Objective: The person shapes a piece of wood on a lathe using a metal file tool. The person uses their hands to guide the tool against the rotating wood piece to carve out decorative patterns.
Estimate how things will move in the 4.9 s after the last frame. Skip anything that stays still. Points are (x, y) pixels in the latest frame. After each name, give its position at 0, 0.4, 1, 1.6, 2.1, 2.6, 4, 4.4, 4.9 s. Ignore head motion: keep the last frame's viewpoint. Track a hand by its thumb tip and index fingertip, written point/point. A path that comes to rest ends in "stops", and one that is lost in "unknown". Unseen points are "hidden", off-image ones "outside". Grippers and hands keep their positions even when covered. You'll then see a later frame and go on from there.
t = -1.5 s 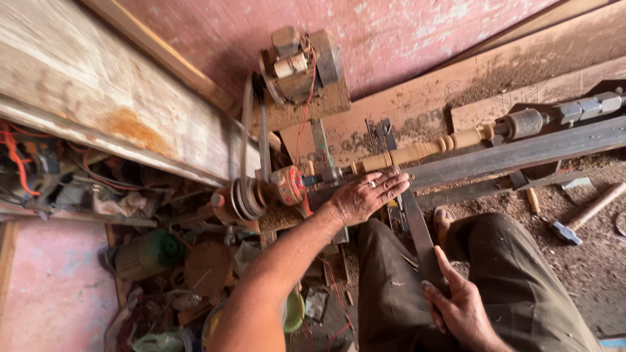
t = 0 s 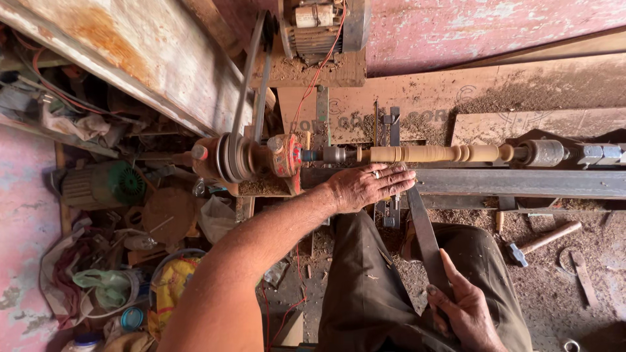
long flat metal file: (425, 238) (428, 244) (416, 244) (420, 251) (399, 245) stops
left hand: (380, 188)/(414, 182) (380, 191)/(411, 182) (376, 187)/(401, 181) (379, 190)/(399, 184) (381, 187)/(399, 178) (381, 190)/(402, 180) (382, 187)/(407, 178) stops
right hand: (429, 288)/(441, 254) (432, 292)/(442, 252) (416, 292)/(429, 252) (421, 295)/(432, 252) (388, 288)/(407, 252) (384, 289)/(408, 253) (385, 290)/(408, 256) (379, 288)/(405, 256) (380, 291)/(406, 259)

